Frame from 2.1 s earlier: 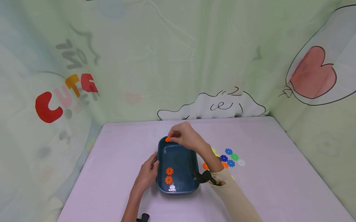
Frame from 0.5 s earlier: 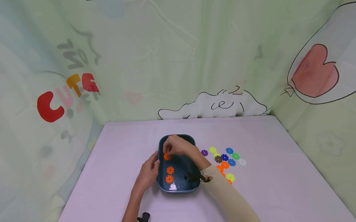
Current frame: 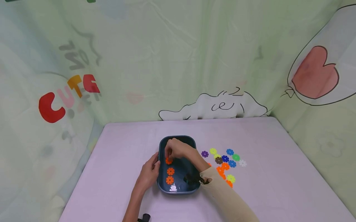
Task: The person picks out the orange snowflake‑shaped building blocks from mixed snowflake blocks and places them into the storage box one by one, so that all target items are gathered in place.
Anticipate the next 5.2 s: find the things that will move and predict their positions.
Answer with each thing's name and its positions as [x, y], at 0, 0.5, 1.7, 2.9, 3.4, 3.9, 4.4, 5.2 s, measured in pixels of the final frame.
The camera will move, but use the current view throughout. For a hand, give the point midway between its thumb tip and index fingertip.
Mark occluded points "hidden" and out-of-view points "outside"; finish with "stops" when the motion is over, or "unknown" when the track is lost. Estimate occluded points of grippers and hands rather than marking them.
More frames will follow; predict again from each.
right hand: [176, 158] [177, 159] [177, 160] [169, 148] [186, 133] [206, 128] [223, 133] [232, 154]

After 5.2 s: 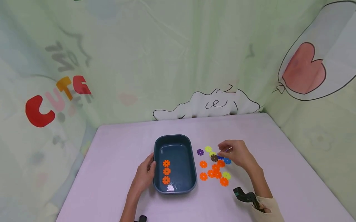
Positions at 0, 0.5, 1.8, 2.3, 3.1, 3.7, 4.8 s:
orange snowflake block: [221, 163] [221, 163] [221, 163] [221, 163] [221, 163] [222, 157] [195, 141]
right hand: [226, 151] [229, 159] [226, 162] [226, 163] [227, 165] [227, 161] [202, 143]

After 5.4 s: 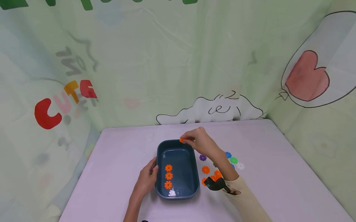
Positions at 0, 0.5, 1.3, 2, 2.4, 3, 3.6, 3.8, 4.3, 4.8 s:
orange snowflake block: [182, 140] [173, 142] [166, 146] [165, 153] [167, 156] [168, 159] stops
right hand: [190, 141] [181, 143] [174, 147] [173, 152] [173, 154] [175, 158] [175, 159] [175, 159] [176, 159] [176, 154]

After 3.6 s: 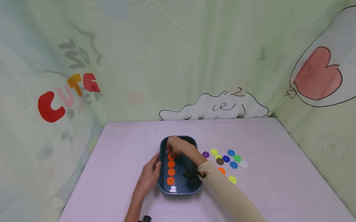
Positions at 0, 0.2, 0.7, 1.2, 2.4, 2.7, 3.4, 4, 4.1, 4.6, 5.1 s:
right hand: [178, 155] [178, 156] [179, 156] [179, 151] [187, 132] [204, 132] [231, 143] [230, 161] [228, 164] [227, 173] [228, 175]

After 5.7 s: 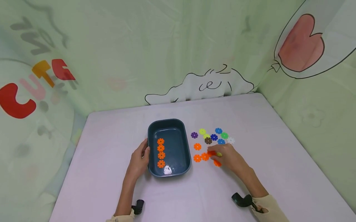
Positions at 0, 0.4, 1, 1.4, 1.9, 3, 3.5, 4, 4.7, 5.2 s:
orange snowflake block: [212, 153] [213, 153] [211, 150] [205, 143] [191, 135] [159, 125] [155, 127] [158, 132] [159, 135] [160, 136]
right hand: [217, 154] [218, 156] [218, 152] [212, 145] [197, 135] [165, 124] [162, 125] [165, 130] [165, 133] [166, 133]

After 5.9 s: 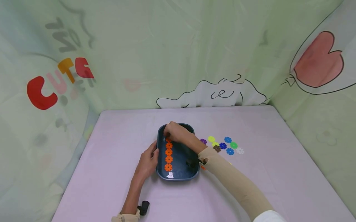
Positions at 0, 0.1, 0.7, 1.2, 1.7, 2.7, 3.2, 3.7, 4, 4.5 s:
right hand: [175, 138] [175, 138] [174, 139] [178, 130] [205, 126] [225, 158] [227, 165] stops

